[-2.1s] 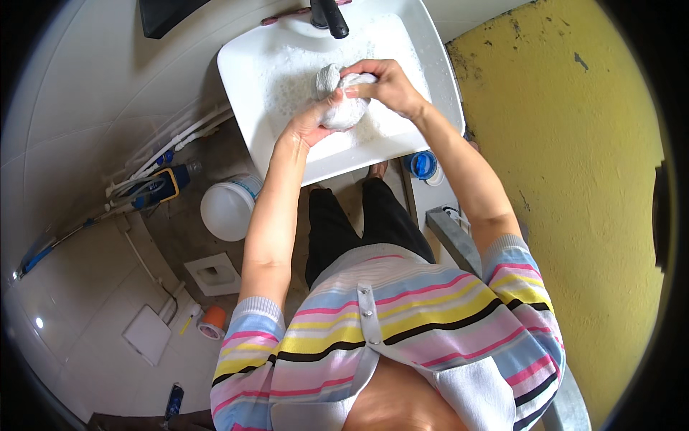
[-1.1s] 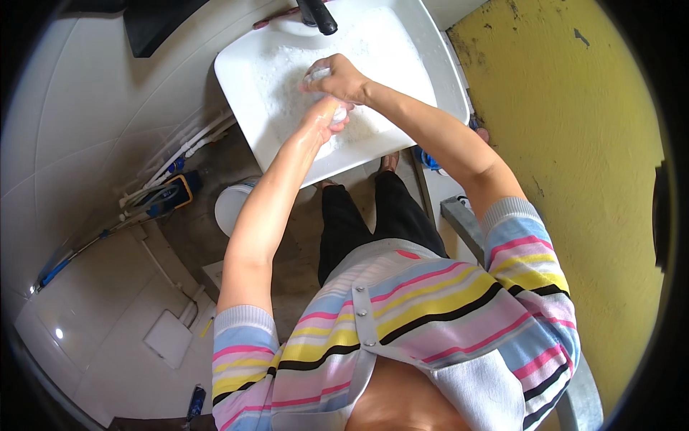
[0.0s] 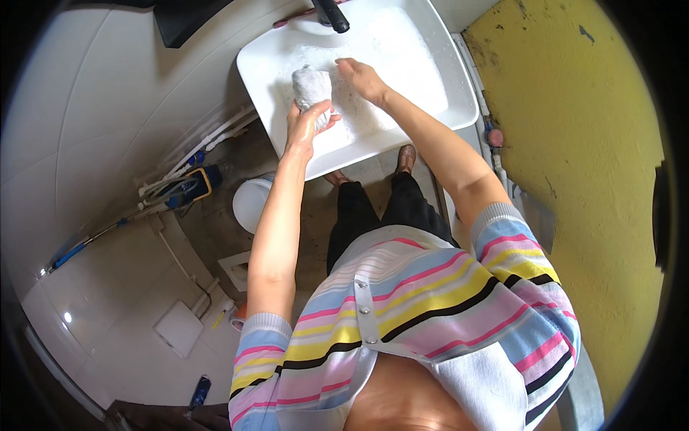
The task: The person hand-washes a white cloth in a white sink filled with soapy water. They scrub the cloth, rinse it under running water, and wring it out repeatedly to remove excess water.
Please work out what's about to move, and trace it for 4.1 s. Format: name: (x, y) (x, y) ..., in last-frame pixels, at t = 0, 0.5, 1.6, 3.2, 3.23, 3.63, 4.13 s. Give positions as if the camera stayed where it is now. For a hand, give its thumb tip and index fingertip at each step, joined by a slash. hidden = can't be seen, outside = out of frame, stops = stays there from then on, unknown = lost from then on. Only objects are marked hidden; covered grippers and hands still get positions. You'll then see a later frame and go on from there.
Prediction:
white cloth: (312, 92) (295, 98) (290, 73) (309, 79) (308, 81) (314, 87) (314, 98)
left hand: (329, 103)/(321, 96) (283, 105)/(307, 88) (299, 79)/(306, 65) (316, 98)/(284, 74) (315, 99)/(283, 74) (316, 105)/(291, 78) (318, 106)/(293, 80)
right hand: (341, 69)/(338, 71) (366, 101)/(359, 88) (330, 91)/(328, 81) (378, 71)/(367, 52) (368, 64)/(358, 49) (346, 64)/(345, 61) (344, 85)/(337, 73)

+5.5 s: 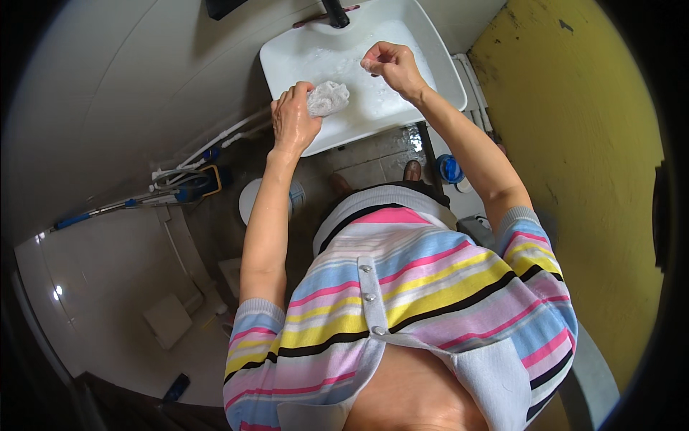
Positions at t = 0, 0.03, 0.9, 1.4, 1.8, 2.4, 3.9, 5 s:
white cloth: (326, 99) (326, 100) (286, 102) (197, 102) (196, 115) (193, 118) (188, 124) (192, 123)
left hand: (315, 111)/(311, 88) (315, 114)/(310, 89) (267, 84)/(255, 69) (162, 97)/(154, 80) (164, 109)/(156, 94) (162, 112)/(151, 98) (161, 120)/(151, 110) (164, 121)/(158, 108)
right hand: (362, 61)/(364, 64) (362, 61)/(363, 64) (373, 25)/(370, 22) (387, 61)/(385, 62) (382, 53)/(390, 52) (391, 4)/(385, 5) (367, 31)/(370, 37) (388, 43)/(375, 40)

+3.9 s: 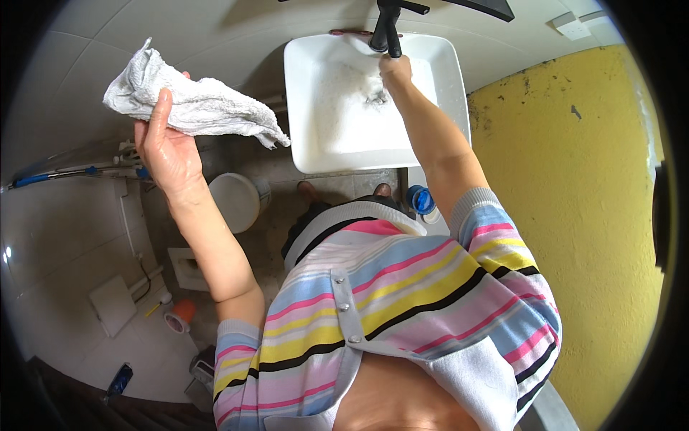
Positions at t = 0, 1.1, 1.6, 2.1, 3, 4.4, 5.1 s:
white cloth: (194, 105) (197, 104) (196, 103) (202, 99) (211, 93) (206, 87) (210, 84)
right hand: (389, 55)/(389, 62) (405, 73)/(394, 66) (343, 59)/(335, 63) (344, 78)/(330, 82) (350, 121)/(348, 129) (424, 113)/(419, 103) (430, 132)/(424, 121)

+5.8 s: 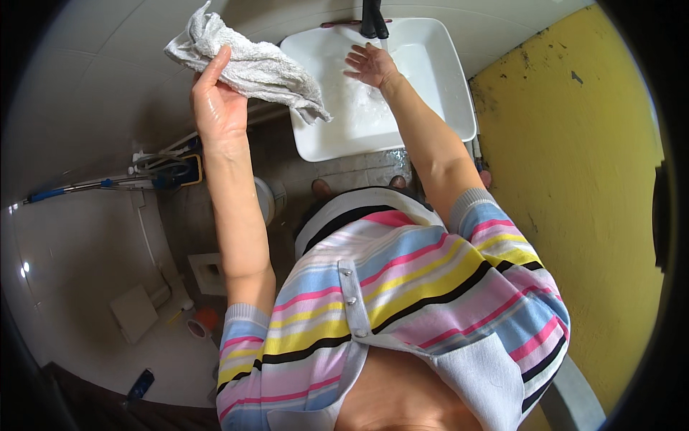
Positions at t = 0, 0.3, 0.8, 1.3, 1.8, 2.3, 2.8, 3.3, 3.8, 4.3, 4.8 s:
white cloth: (253, 69) (254, 70) (262, 66) (273, 74) (355, 101) (362, 102) (344, 91) (363, 87) stops
left hand: (227, 48)/(224, 37) (227, 50)/(225, 39) (233, 46)/(233, 34) (230, 57)/(240, 48) (341, 89)/(341, 83) (345, 71)/(351, 74) (316, 64)/(324, 67) (355, 76)/(366, 71) (357, 73)/(371, 71) (342, 70)/(357, 68) (362, 88)/(363, 77)
right hand: (372, 50)/(358, 53) (397, 61)/(383, 59) (388, 83)/(385, 86) (341, 93)/(334, 90) (379, 96)/(376, 97) (383, 95)/(383, 95) (397, 83)/(391, 83) (366, 74)/(376, 68) (367, 69)/(371, 62) (347, 76)/(349, 67) (387, 70)/(380, 71)

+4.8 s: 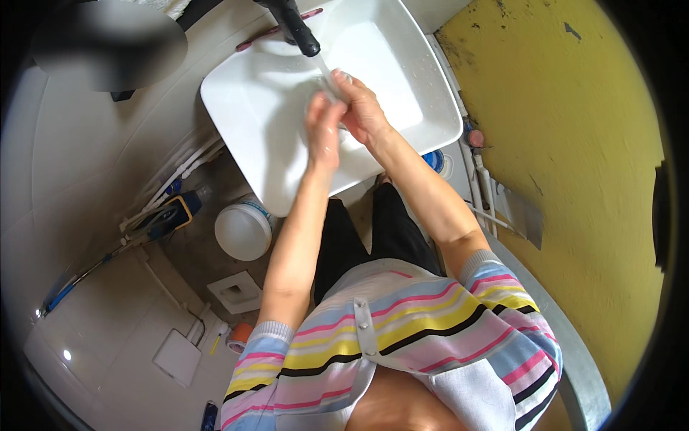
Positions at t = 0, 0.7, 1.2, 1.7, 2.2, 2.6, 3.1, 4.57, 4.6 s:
white cloth: (332, 99) (327, 97) (309, 93) (342, 81) (319, 97) (312, 99) (314, 103) (326, 112) (324, 111)
left hand: (332, 106)/(328, 89) (296, 89)/(323, 79) (296, 87)/(318, 76) (319, 75)/(328, 70) (287, 90)/(319, 76) (287, 88)/(318, 80) (299, 87)/(320, 75) (290, 116)/(272, 106) (290, 118)/(273, 107)
right hand: (354, 70)/(344, 71) (316, 94)/(318, 92) (311, 89)/(314, 71) (344, 63)/(340, 63) (318, 128)/(316, 115) (311, 103)/(311, 83) (312, 104)/(308, 87) (389, 110)/(389, 106) (384, 109)/(386, 105)

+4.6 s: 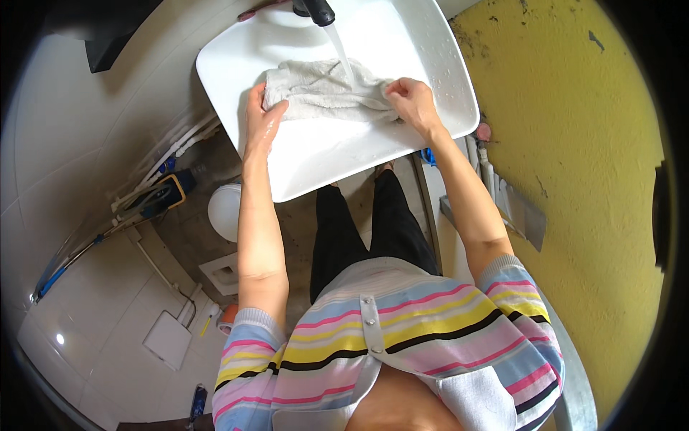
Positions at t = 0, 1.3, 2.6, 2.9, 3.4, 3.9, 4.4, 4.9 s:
white cloth: (326, 92) (342, 81) (352, 89) (317, 118) (257, 129) (277, 132) (291, 137) (316, 139)
left hand: (288, 98)/(271, 85) (300, 116)/(275, 96) (316, 142)/(312, 94) (290, 153)/(276, 83) (237, 184)/(197, 95) (267, 183)/(229, 96) (293, 176)/(255, 92) (304, 178)/(283, 91)
right hand: (391, 94)/(394, 90) (336, 99)/(336, 95) (334, 103)/(336, 99) (360, 77)/(359, 81) (314, 97)/(311, 93) (294, 115)/(295, 113) (304, 110)/(306, 97) (344, 76)/(338, 79)

